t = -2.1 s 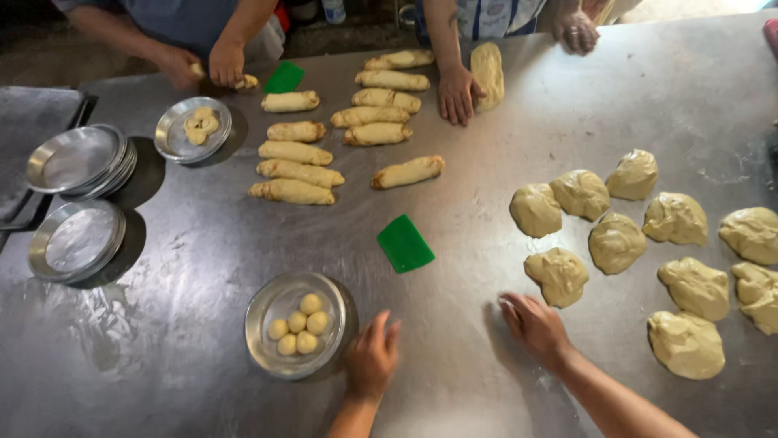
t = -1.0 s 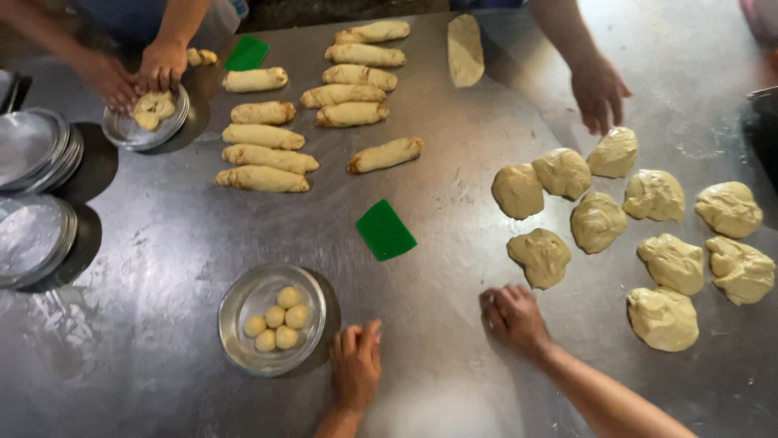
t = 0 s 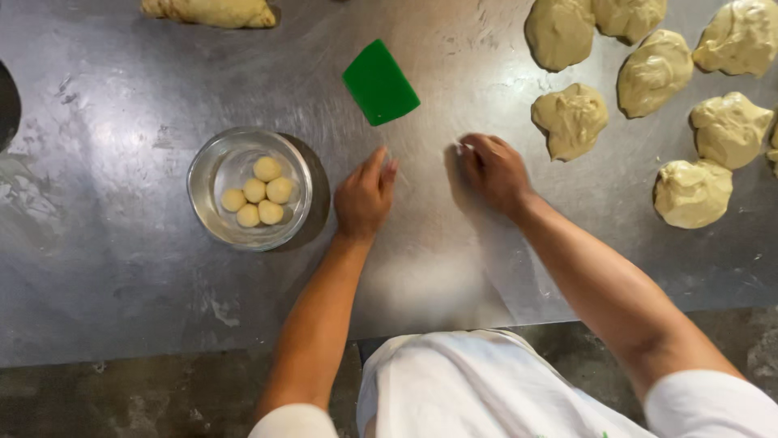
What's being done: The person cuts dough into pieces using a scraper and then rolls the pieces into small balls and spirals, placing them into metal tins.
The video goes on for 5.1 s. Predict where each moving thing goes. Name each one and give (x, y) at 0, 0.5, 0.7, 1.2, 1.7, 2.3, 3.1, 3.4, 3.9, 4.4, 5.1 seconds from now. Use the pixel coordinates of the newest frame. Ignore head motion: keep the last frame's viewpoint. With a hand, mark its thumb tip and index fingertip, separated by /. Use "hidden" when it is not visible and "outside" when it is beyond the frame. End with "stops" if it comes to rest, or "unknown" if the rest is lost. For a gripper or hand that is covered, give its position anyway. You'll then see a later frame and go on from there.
round metal tin of dough balls: (249, 189) (249, 189) (249, 189) (249, 189) (249, 189) (249, 189) (249, 189) (249, 189) (249, 189) (264, 213) (308, 226)
small dough ball: hidden hidden hidden hidden hidden hidden (257, 218) (251, 200) (274, 217) (259, 208) hidden
small dough ball: hidden hidden hidden hidden hidden (447, 207) (355, 206) (258, 178) (281, 200) (270, 191) hidden
left hand: (394, 165)/(384, 150) (388, 228)/(377, 216) (402, 191)/(390, 183) (388, 229)/(383, 219) (412, 217)/(409, 204) (412, 229)/(410, 215) (283, 226)/(251, 197) (268, 205)/(240, 178) (294, 222)/(268, 203) (281, 260)/(230, 221) (278, 251)/(271, 257)
right hand: (465, 156)/(462, 151) (490, 195)/(493, 188) (458, 176)/(458, 171) (485, 186)/(488, 186) (436, 223)/(436, 205) (441, 219)/(446, 201) (363, 219)/(345, 190) (264, 194)/(246, 165) (292, 208)/(273, 199) (324, 173)/(314, 154) (360, 179)/(373, 173)

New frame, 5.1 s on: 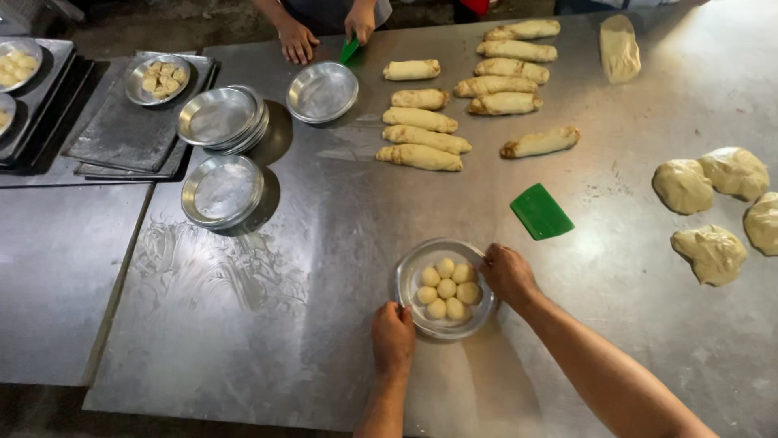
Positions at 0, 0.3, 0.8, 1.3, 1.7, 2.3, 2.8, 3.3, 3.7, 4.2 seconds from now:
round metal tin of dough balls: (445, 288) (461, 299) (443, 299) (343, 251) (278, 188) stops
round metal tin: hidden hidden hidden (421, 290) (421, 290) (395, 306) (395, 238) stops
rolled dough log: (419, 157) (419, 157) (419, 157) (419, 157) (419, 157) (419, 157) (419, 157) (381, 134) (451, 209) (514, 279)
left hand: (408, 307)/(400, 311) (422, 305)/(414, 302) (404, 295)/(395, 289) (300, 264)/(299, 270) (323, 253)/(316, 247) (350, 324)/(345, 329) (369, 208)/(348, 195) (383, 141)/(366, 138) (434, 230)/(429, 216) (506, 301)/(497, 274)
right hand: (480, 264)/(489, 262) (513, 282)/(525, 282) (497, 291)/(507, 299) (500, 307)/(498, 311) (585, 385)/(583, 389) (627, 406)/(631, 410) (496, 249)/(495, 234) (393, 150)/(411, 146) (500, 233)/(516, 203) (508, 292)/(511, 264)

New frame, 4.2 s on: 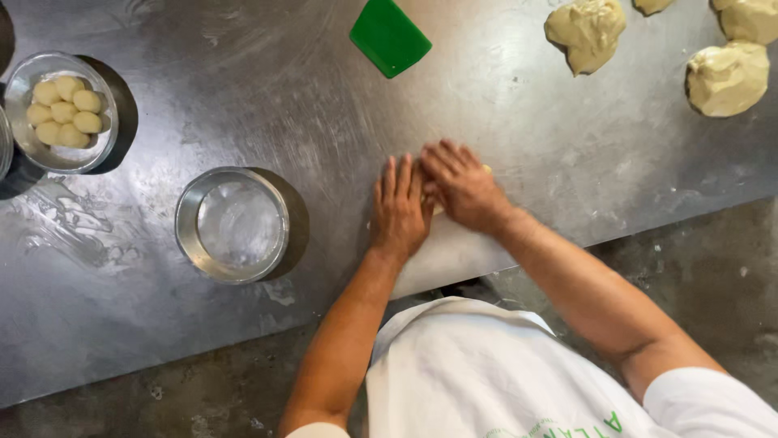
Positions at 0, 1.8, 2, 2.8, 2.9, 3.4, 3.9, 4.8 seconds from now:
green plastic dough scraper: (390, 35) (369, 80) (436, 82) (427, 185) (431, 192) (408, 215) (398, 218) (440, 232)
rolled dough log: (432, 192) (387, 211) (400, 223) (402, 208) (391, 221) (389, 202) (383, 207) (446, 217)
left hand: (434, 200)/(417, 168) (377, 262)/(354, 231) (390, 258)/(380, 226) (440, 238)/(433, 213) (436, 252)/(417, 206) (415, 242)/(408, 224) (406, 246)/(399, 224) (423, 253)/(416, 225)
right hand: (434, 188)/(430, 152) (394, 87)/(393, 75) (452, 85)/(457, 67) (440, 209)/(451, 193) (447, 206)/(455, 189) (424, 237)/(434, 219) (416, 237)/(426, 220) (455, 241)/(462, 218)

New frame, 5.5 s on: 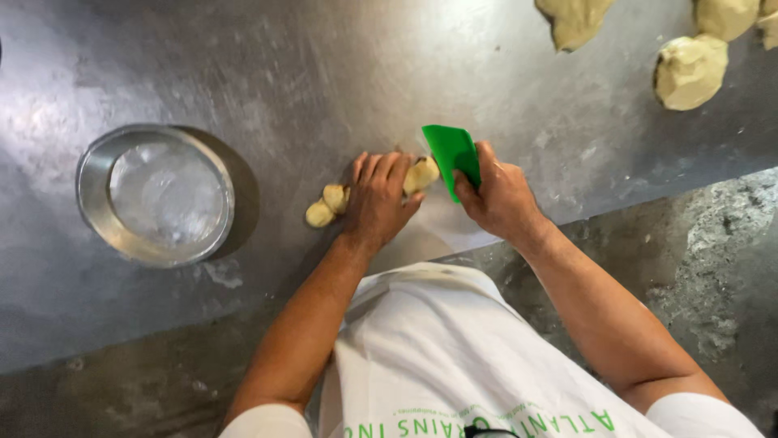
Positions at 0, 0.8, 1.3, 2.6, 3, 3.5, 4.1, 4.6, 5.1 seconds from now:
green plastic dough scraper: (452, 158) (447, 146) (349, 26) stops
rolled dough log: (416, 176) (428, 163) hidden hidden hidden hidden hidden hidden hidden
spiral dough slice: (320, 214) (320, 214) (305, 215) (208, 193) (171, 194) stops
spiral dough slice: (336, 197) (336, 197) (336, 197) (233, 209) (201, 207) stops
spiral dough slice: hidden (344, 203) (344, 203) (344, 203) (344, 203) (370, 180) (108, 250) (160, 234) (157, 236)
spiral dough slice: hidden hidden (445, 150) (445, 150) (445, 150) (445, 150) (445, 150) (445, 150) (425, 152)
spiral dough slice: hidden hidden (455, 151) (455, 151) (455, 151) (507, 126) (169, 192) (171, 195) (179, 199)
left hand: (419, 198)/(410, 163) (442, 170)/(436, 152) (342, 222)/(304, 172) (229, 184)/(216, 166) (200, 195)/(170, 172) (380, 187)/(373, 154) (195, 220)/(135, 203) (229, 220)/(178, 194) (333, 212)/(302, 169)
right hand: (452, 179)/(462, 159) (451, 161)/(466, 145) (403, 94)/(421, 48) (261, 213)/(225, 167) (305, 212)/(297, 176) (502, 135)/(503, 114) (238, 183)/(188, 147) (224, 179)/(178, 171) (438, 154)/(419, 114)

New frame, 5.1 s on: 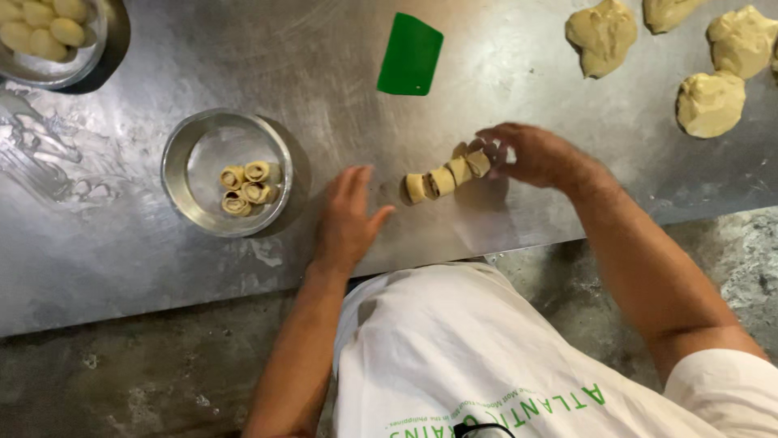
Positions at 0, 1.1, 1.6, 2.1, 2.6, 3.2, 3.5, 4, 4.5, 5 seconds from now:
round metal tin: (226, 173) (226, 173) (226, 173) (226, 173) (226, 173) (226, 173) (226, 173) (247, 182) (261, 203) (76, 235)
spiral dough slice: (417, 187) (229, 191) (249, 198) (229, 198) stops
spiral dough slice: (440, 181) (440, 181) (440, 181) (440, 181) (450, 180) (241, 148) (255, 155) (256, 161) stops
spiral dough slice: (459, 170) (459, 170) (459, 170) (459, 170) (478, 164) (284, 129) (284, 142) (281, 150) (279, 157) (279, 157)
spiral dough slice: (478, 162) (250, 151) (260, 163) (274, 170) stops
left hand: (384, 213)/(365, 170) (259, 200)/(246, 177) (259, 196)/(258, 183) (323, 183)/(281, 160) (445, 179)/(440, 165) (267, 156)/(233, 116) (278, 169)/(250, 131) (332, 195)/(273, 149) (236, 212)/(233, 218) (12, 131)/(35, 152)
right hand: (485, 171)/(471, 134) (285, 156)/(255, 139) (293, 172)/(274, 163) (481, 151)/(470, 128) (478, 176)/(470, 153) (301, 147)/(291, 115) (301, 153)/(289, 127) (316, 141)/(317, 120) (320, 151)/(328, 146) (388, 152)/(387, 137)

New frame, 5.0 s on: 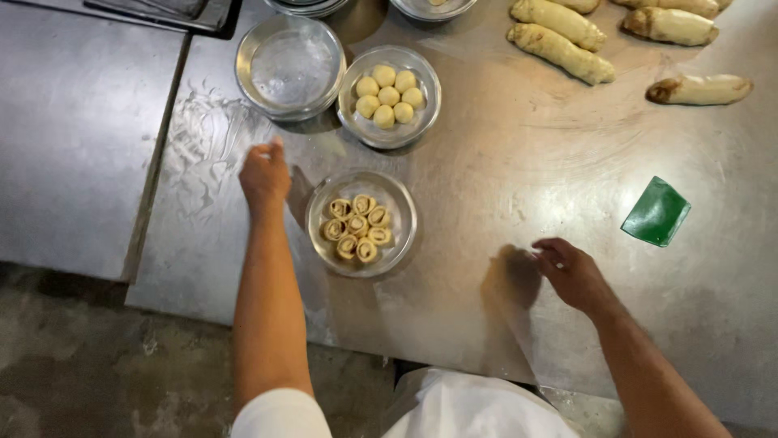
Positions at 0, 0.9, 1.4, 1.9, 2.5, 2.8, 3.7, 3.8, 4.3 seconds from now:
empty round metal tins: (289, 67) (476, 206) (540, 237) stops
rolled dough log with browned ends: (700, 90) (700, 90) (700, 90) (727, 154) (751, 336) (666, 358) (623, 364) stops
lump of soft dough: (760, 244) (760, 244) (760, 244) (760, 244) (760, 244) (760, 244) (689, 261) (744, 254) (723, 60)
left hand: (278, 144)/(273, 160) (394, 225)/(386, 219) (397, 313)/(392, 305) (377, 370)/(376, 366) (596, 313)/(586, 284) (595, 360)/(580, 294) (678, 272)/(677, 254) (734, 269)/(738, 243) (735, 82)/(762, 13)
right hand: (538, 260)/(537, 248) (649, 309)/(669, 304) (663, 213)/(669, 205) (663, 121)/(679, 122) (679, 301)/(696, 284) (713, 365)/(754, 358) outside outside outside

